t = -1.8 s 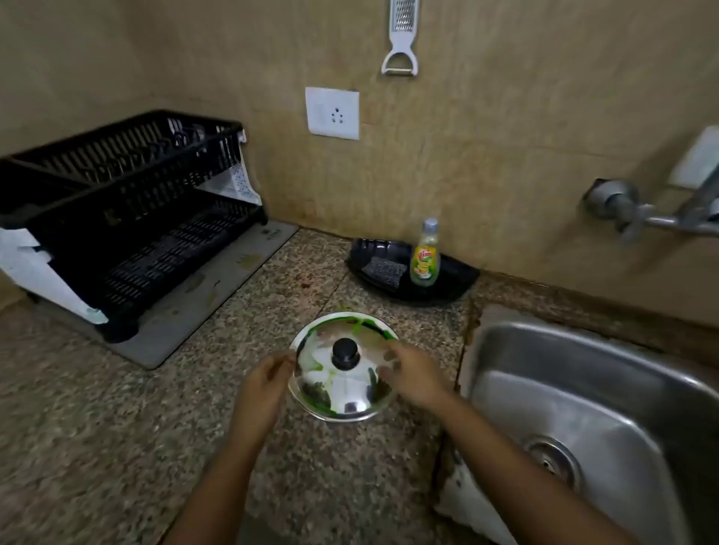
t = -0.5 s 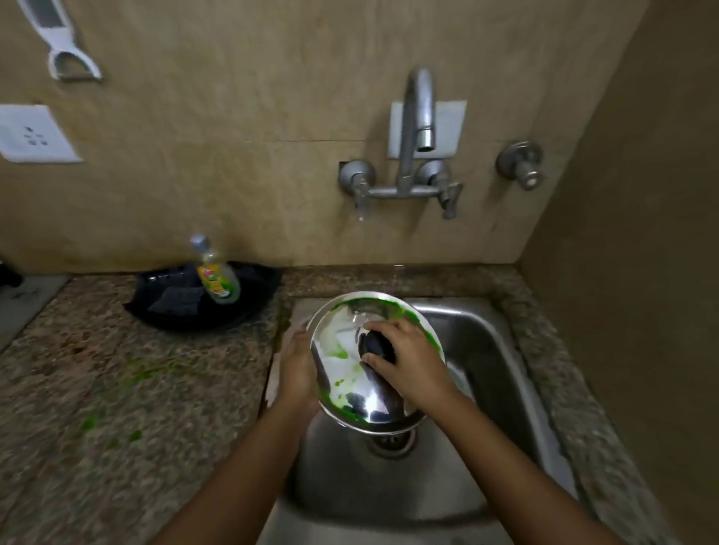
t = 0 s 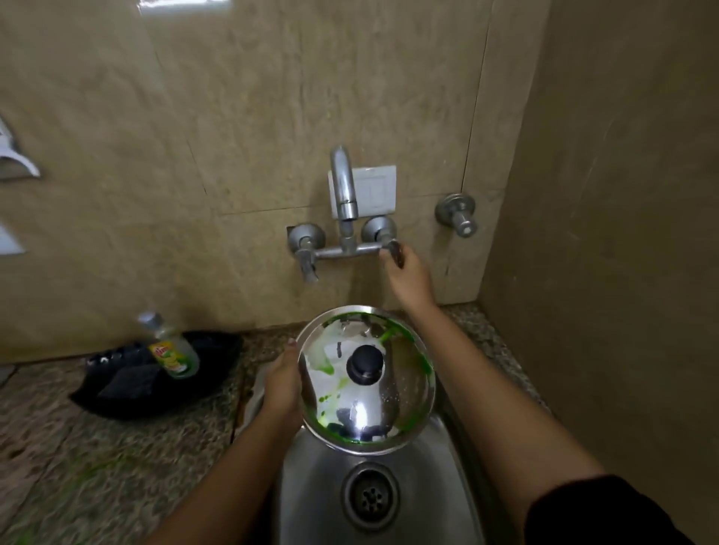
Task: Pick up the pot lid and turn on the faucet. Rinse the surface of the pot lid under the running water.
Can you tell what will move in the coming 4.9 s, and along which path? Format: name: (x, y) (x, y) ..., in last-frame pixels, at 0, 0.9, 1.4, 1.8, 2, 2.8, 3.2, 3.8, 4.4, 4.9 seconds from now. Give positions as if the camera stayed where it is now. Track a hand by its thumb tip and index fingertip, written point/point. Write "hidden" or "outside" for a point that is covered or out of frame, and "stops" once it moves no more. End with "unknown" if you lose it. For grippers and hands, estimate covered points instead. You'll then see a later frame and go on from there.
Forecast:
steel pot lid with black knob: (365, 380) (363, 386) (371, 391) (359, 381) (346, 369) (352, 383) (350, 364) (355, 360) (370, 387) (362, 379)
left hand: (296, 340)/(317, 346) (291, 346)/(316, 353) (303, 346)/(329, 356) (284, 351)/(311, 363) (274, 349)/(297, 357) (285, 353)/(306, 360) (280, 349)/(305, 354) (278, 349)/(307, 359) (315, 334)/(328, 347) (299, 334)/(312, 348)
right hand: (382, 250)/(385, 254) (361, 318)/(375, 304) (348, 349)/(359, 319) (341, 416)/(327, 381) (336, 437)/(309, 408) (361, 344)/(351, 324) (328, 428)/(307, 397) (416, 347)/(405, 341) (340, 330)/(328, 316) (369, 325)/(357, 310)

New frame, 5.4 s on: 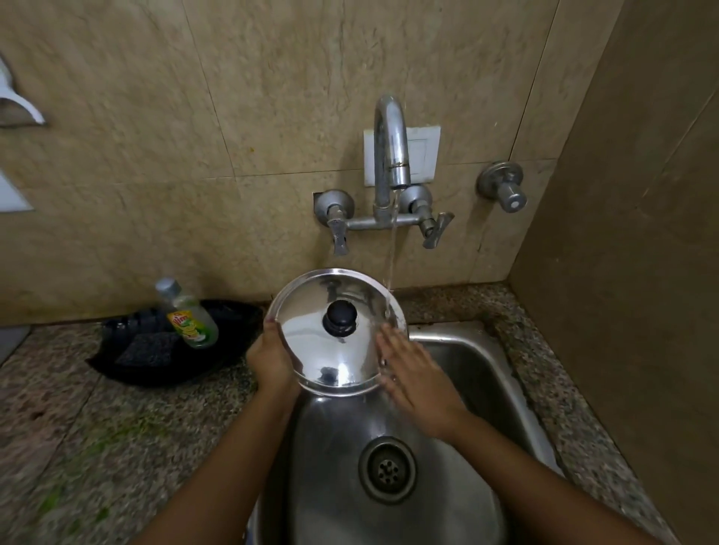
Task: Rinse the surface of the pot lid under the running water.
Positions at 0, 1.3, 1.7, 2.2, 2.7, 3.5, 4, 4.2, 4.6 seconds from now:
steel pot lid with black knob: (337, 331) (366, 342) (351, 387) (356, 395) (367, 359) (403, 349) (409, 356) (374, 354) (401, 367)
left hand: (275, 314)/(292, 320) (303, 314)/(321, 325) (296, 358)/(319, 398) (290, 363)/(318, 365) (305, 335)/(329, 338) (320, 318)/(351, 327) (321, 324)/(354, 334) (306, 331)/(332, 344) (318, 332)/(351, 348)
right hand: (380, 370)/(377, 328) (359, 386)/(365, 331) (379, 388)/(355, 380) (381, 352)/(380, 341) (380, 375)/(377, 333) (338, 358)/(331, 316) (343, 353)/(340, 313) (386, 397)/(372, 353) (340, 376)/(333, 331)

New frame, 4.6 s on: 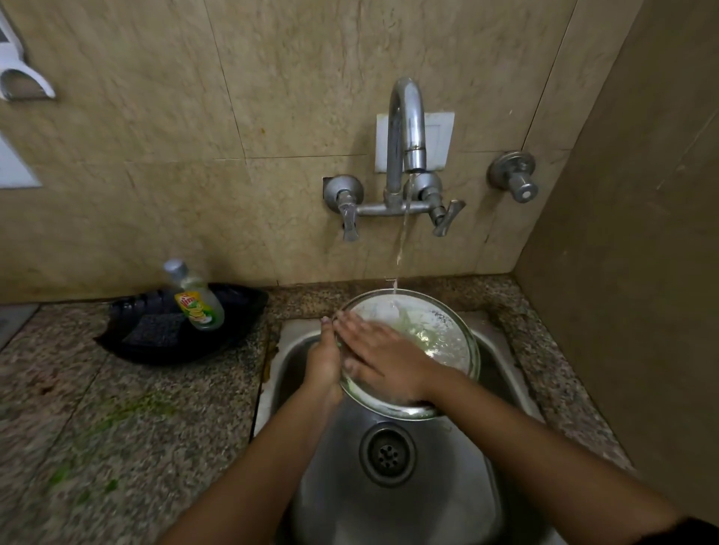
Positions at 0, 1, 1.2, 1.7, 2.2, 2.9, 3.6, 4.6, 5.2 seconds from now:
steel pot lid with black knob: (407, 354) (370, 370) (367, 369) (392, 374) (401, 368) (402, 363) (395, 359) (392, 355) (396, 371)
left hand: (325, 317)/(357, 334) (355, 335)/(354, 341) (353, 333)/(354, 336) (372, 325)/(372, 320) (367, 301)/(376, 306) (363, 308)/(379, 314) (355, 308)/(370, 314) (352, 317)/(358, 315) (358, 329)/(366, 324)
right hand: (347, 360)/(340, 316) (434, 340)/(422, 336) (425, 309)/(418, 299) (360, 303)/(349, 299) (361, 287)/(367, 293) (381, 280)/(387, 293) (391, 275)/(401, 285) (407, 275)/(399, 272) (340, 310)/(332, 307)

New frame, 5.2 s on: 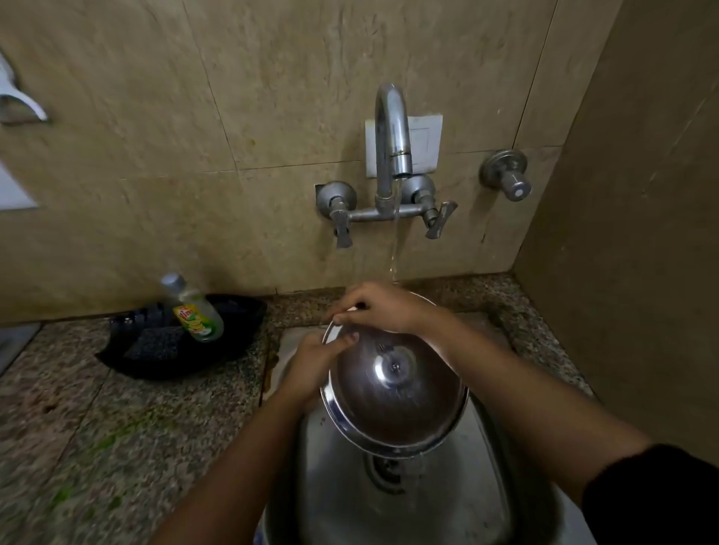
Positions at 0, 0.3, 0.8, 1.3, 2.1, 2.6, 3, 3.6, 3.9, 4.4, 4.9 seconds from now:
steel pot lid with black knob: (394, 376) (390, 344) (386, 350) (390, 373) (378, 348) (375, 335) (408, 343) (406, 366) (401, 347) stops
left hand: (355, 335)/(363, 330) (348, 326)/(353, 324) (360, 281)/(374, 303) (354, 308)/(370, 316) (315, 318)/(342, 319) (309, 308)/(338, 315) (339, 299)/(366, 311) (339, 318)/(368, 338) (350, 300)/(364, 311) (347, 290)/(358, 306) (351, 291)/(359, 307)
right hand: (336, 317)/(328, 314) (420, 278)/(413, 276) (375, 274)/(371, 276) (350, 300)/(345, 301) (422, 332)/(436, 301) (398, 371)/(395, 328) (347, 356)/(345, 310) (433, 321)/(428, 333) (439, 299)/(430, 306) (433, 203)/(423, 229) (443, 198)/(425, 230)

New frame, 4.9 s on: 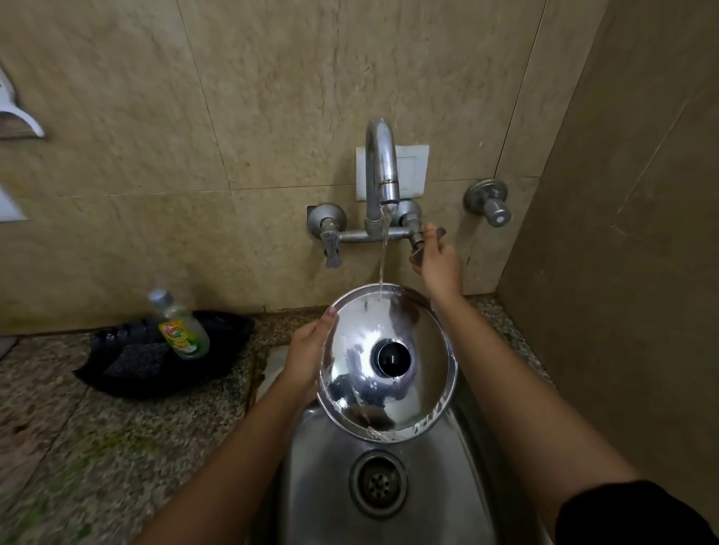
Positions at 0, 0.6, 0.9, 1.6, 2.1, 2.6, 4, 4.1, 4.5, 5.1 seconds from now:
steel pot lid with black knob: (386, 363) (374, 368) (375, 369) (376, 372) (377, 376) (375, 385) (399, 328) (404, 329) (368, 335) (384, 329)
left hand: (339, 310)/(347, 326) (329, 306)/(339, 329) (328, 313)/(341, 331) (334, 313)/(343, 330) (340, 323)/(345, 336) (348, 327)/(349, 337) (334, 314)/(358, 332) (345, 312)/(362, 329) (310, 320)/(325, 327) (339, 301)/(353, 312)
right hand: (429, 223)/(412, 252) (379, 290)/(380, 295) (365, 293)/(367, 296) (368, 290)/(383, 307) (370, 295)/(382, 313) (347, 311)/(373, 321) (471, 305)/(455, 327) (477, 309)/(464, 333) (422, 321)/(419, 327) (420, 312)/(427, 310)

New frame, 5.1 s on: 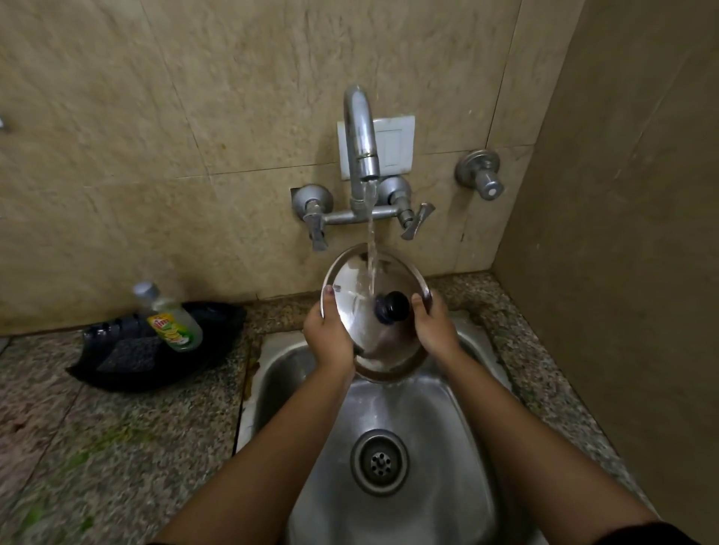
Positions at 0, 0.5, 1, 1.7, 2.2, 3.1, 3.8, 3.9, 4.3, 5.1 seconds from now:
steel pot lid with black knob: (376, 311) (389, 357) (371, 358) (372, 362) (347, 364) (378, 409) (373, 378) (377, 379) (354, 378) (364, 396)
left hand: (328, 286)/(344, 295) (350, 298)/(355, 321) (334, 298)/(338, 315) (336, 300)/(341, 320) (290, 334)/(304, 343) (351, 383)/(357, 368) (313, 333)/(336, 345) (316, 336)/(342, 347) (292, 343)/(317, 352) (311, 360)/(337, 374)
right hand: (413, 293)/(421, 290) (359, 291)/(361, 281) (352, 282)/(373, 294) (365, 281)/(384, 297) (396, 364)/(371, 338) (334, 355)/(331, 355) (400, 301)/(403, 305) (392, 309)/(397, 293) (386, 419)/(381, 372) (380, 404)/(364, 386)

